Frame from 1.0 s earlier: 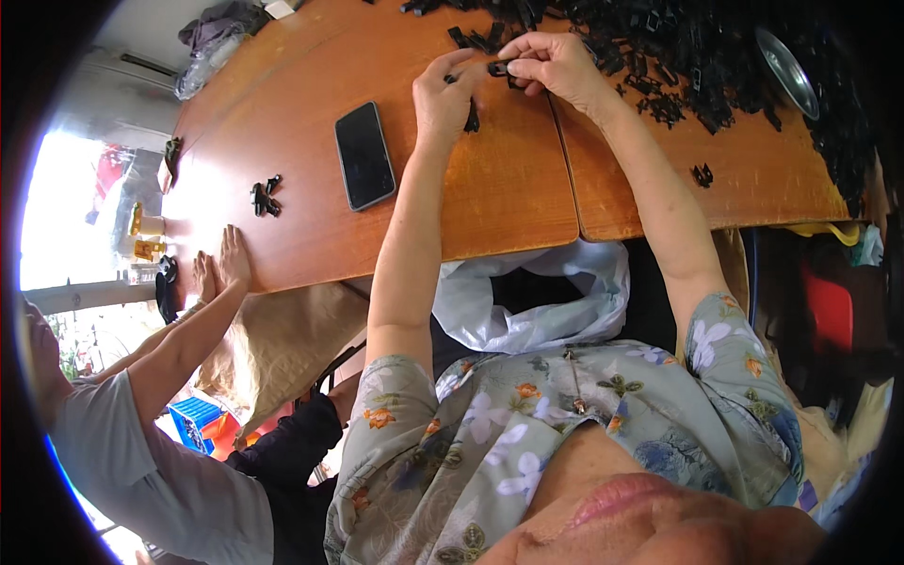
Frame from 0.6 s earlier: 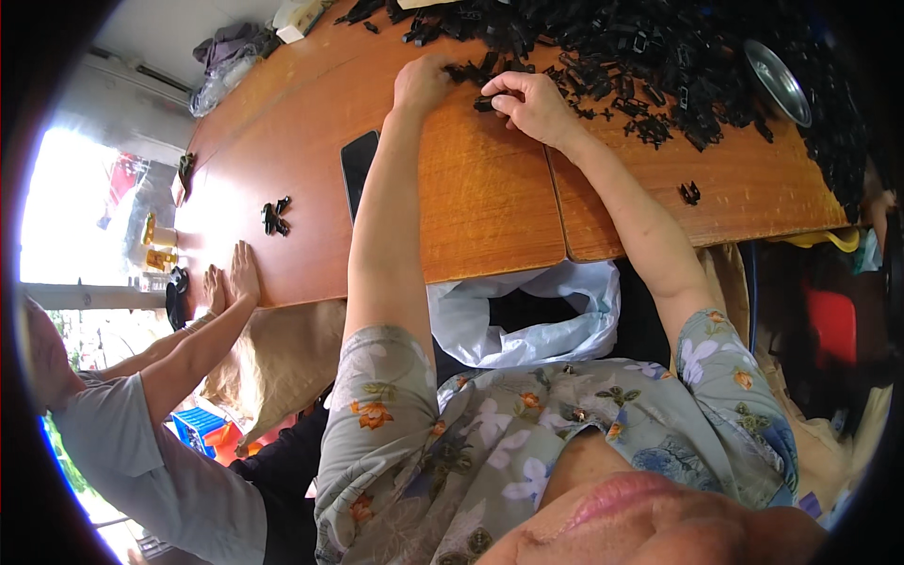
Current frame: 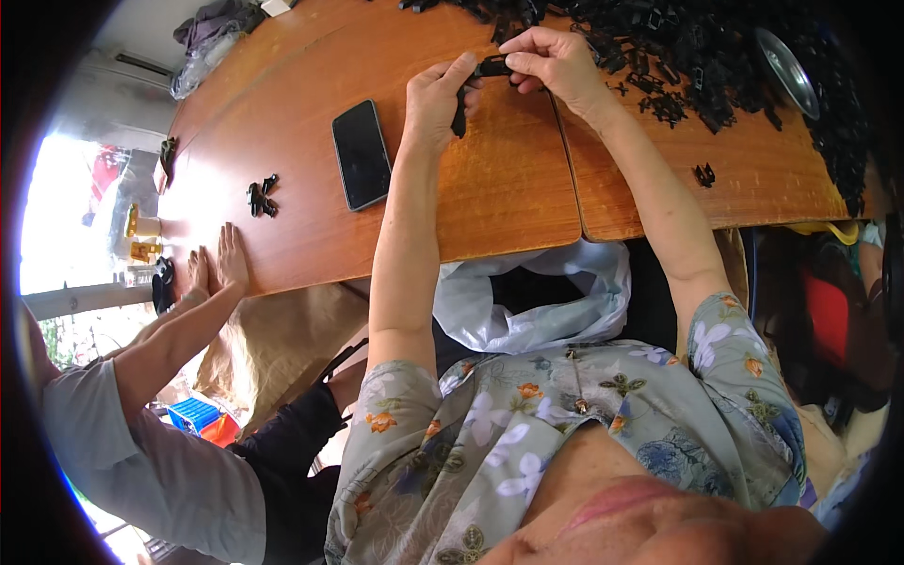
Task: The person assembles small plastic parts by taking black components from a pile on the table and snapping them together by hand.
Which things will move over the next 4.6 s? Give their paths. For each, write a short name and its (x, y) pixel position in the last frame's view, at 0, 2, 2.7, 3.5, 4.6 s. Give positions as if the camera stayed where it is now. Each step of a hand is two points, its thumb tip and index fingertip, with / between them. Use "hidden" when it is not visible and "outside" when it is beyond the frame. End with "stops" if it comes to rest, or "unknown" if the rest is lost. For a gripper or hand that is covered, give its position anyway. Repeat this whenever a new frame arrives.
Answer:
bunch of black plastic parts: (460, 113) (474, 97) (479, 100) (478, 102) (476, 95)
left hand: (469, 54)/(478, 77) (467, 58)/(473, 60) (480, 58)/(485, 62) (479, 62)/(482, 65) (473, 56)/(477, 58)
right hand: (508, 56)/(499, 51) (589, 210)/(563, 206) (507, 327)/(485, 297) (408, 424)/(391, 379) (435, 512)/(389, 468)

